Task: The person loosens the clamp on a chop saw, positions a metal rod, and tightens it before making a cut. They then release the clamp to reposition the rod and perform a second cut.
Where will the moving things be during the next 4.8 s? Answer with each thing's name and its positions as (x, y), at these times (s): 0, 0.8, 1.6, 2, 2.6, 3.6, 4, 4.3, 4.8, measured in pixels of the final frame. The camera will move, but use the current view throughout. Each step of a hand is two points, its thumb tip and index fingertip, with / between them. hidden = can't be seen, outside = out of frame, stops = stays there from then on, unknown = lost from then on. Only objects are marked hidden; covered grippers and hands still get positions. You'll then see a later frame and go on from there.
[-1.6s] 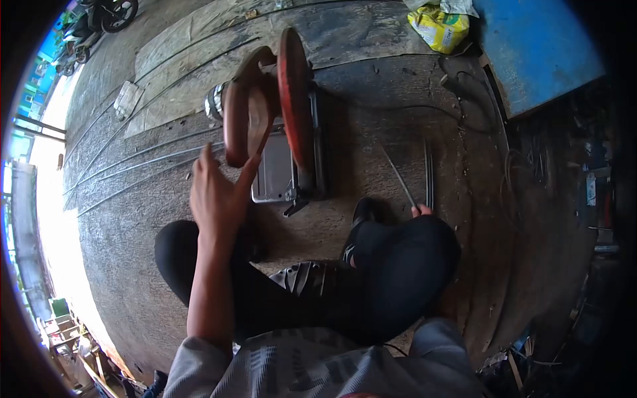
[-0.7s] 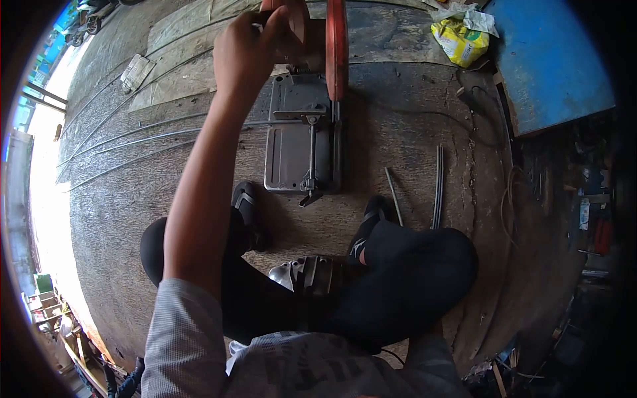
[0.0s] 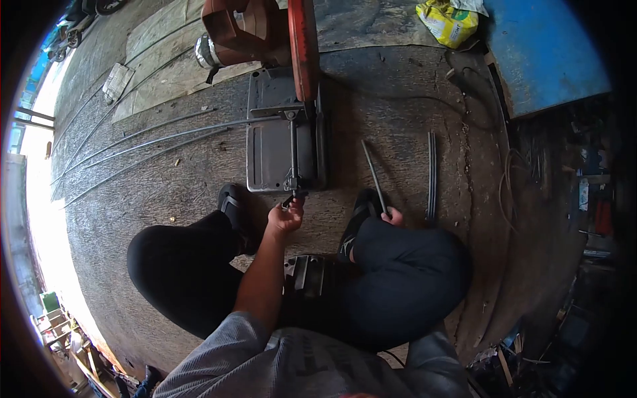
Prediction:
short metal rod: (376, 182) (373, 160) (381, 175) stops
left hand: (285, 199)/(300, 196) (293, 195)/(305, 197) (293, 199)/(300, 195) (291, 186)/(289, 197) (292, 194)/(285, 195) (296, 198)/(281, 194) (285, 198)/(277, 199) (278, 203)/(272, 208) (274, 210)/(266, 220)
right hand: (382, 213)/(386, 207) (378, 163)/(378, 158) (314, 219)/(323, 209) (303, 198)/(294, 199) (294, 197)/(297, 193) (306, 198)/(299, 200) (309, 194)/(304, 197) (329, 199)/(319, 199) (324, 201)/(313, 201)

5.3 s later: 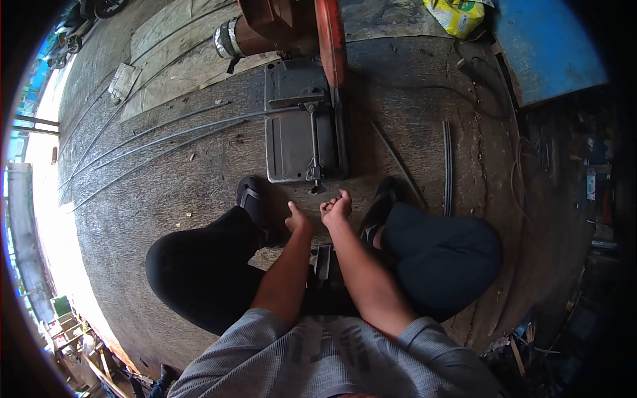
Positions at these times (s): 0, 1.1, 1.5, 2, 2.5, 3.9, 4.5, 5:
long metal rod: (179, 134) (179, 134) (179, 134) (179, 134) (179, 134) (179, 134) (179, 134) (215, 122)
left hand: (303, 200)/(300, 213) (316, 191)/(301, 192) (301, 190)/(297, 196) (337, 196)/(305, 179) (293, 198)/(285, 207) (313, 193)/(294, 194) (248, 142)/(242, 145) (221, 124)/(218, 121)
right hand: (343, 189)/(339, 195) (339, 182)/(327, 188) (337, 187)/(329, 191) (330, 184)/(318, 187) (351, 192)/(340, 189) (347, 190)/(333, 191) (344, 199)/(341, 203) (397, 121)/(396, 126)

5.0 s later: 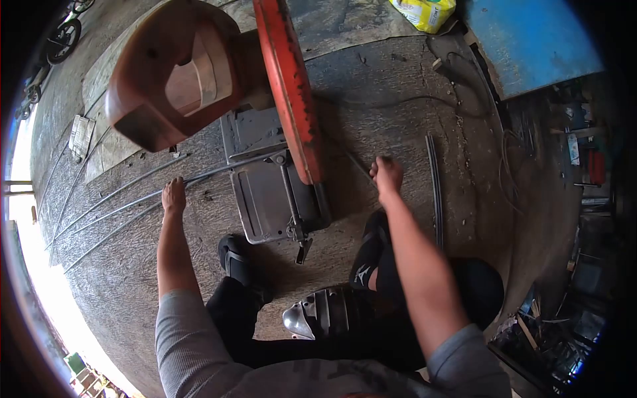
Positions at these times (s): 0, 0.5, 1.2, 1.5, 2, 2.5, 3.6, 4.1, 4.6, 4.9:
short metal rod: (380, 183) (380, 183) (380, 183) (380, 183) (380, 183) (380, 183) (371, 184) (381, 195) (380, 165) (374, 152)
long metal rod: (177, 184) (210, 171) (304, 144) (310, 145) (308, 145) (308, 143) (316, 143) stops
left hand: (184, 186)/(181, 183) (184, 187)/(184, 182) (192, 188)/(192, 176) (211, 167)/(214, 164) (210, 178)/(212, 170) (209, 176)/(213, 164) (213, 193)/(210, 188) (365, 198)/(363, 199) (331, 161)/(344, 159) (331, 154)/(344, 150)
right hand: (379, 158)/(378, 164) (357, 128)/(352, 123) (348, 137)/(345, 130) (348, 141)/(344, 135) (351, 137)/(350, 133) (355, 132)/(355, 132) (378, 179)/(383, 174) (408, 206)/(405, 203) (435, 163)/(450, 162) (445, 135)/(437, 133)

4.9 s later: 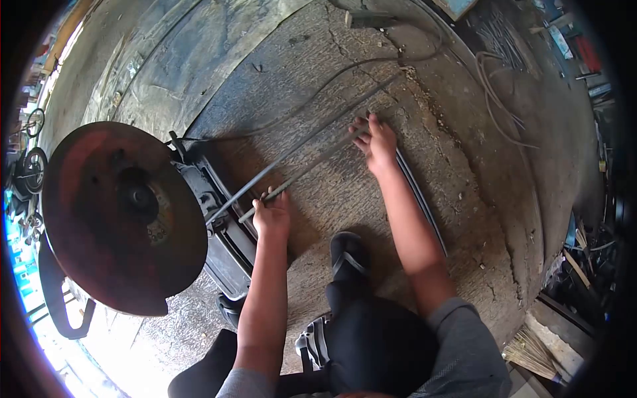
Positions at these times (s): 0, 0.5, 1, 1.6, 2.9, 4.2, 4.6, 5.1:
short metal rod: (309, 167) (315, 144) (312, 140) (299, 145) (279, 158) (282, 157) (278, 159) (277, 160)
left hand: (251, 202)/(263, 192) (249, 194)/(263, 182) (251, 184)/(257, 179) (249, 183)/(256, 180) (242, 190)/(247, 187) (241, 189)/(247, 187) (241, 189)/(249, 186) (257, 220)/(255, 212)
right hand: (373, 115)/(365, 116) (360, 102)/(355, 106) (359, 99)/(356, 102) (358, 98)/(355, 100) (339, 113)/(340, 110) (306, 132)/(308, 132) (298, 140)/(299, 142) (298, 140)/(300, 140)

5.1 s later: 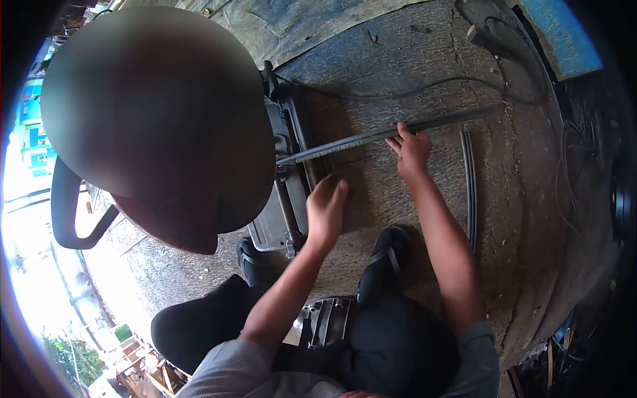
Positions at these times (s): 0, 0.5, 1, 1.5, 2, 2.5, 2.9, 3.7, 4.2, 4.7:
red chop saw head with handle: (174, 144) (181, 131) (219, 167) (228, 172) stops
short metal rod: (383, 135) (383, 135) (394, 134) stops
long metal rod: (296, 156) (297, 156) (316, 150) (320, 148) stops
left hand: (338, 184)/(335, 176) (53, 269)/(41, 263) (167, 300)/(155, 274) (191, 305)/(185, 287) stops

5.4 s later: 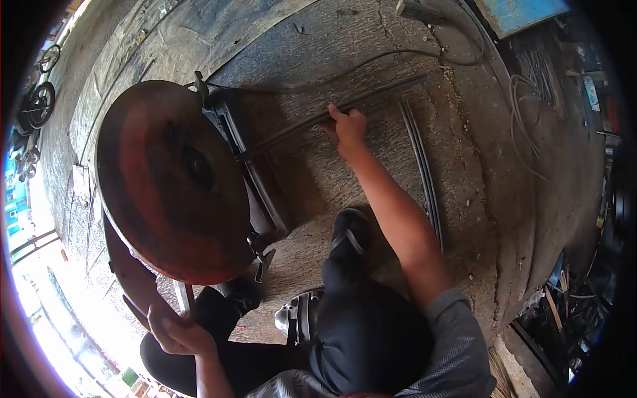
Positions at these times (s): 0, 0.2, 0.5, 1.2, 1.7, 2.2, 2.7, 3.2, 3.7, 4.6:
left hand: (160, 321)/(153, 304) (160, 321)/(153, 304) (163, 322)/(154, 306) (163, 322)/(154, 306) (161, 321)/(152, 305) (160, 321)/(152, 303) (152, 322)/(140, 307) (149, 321)/(138, 302) stops

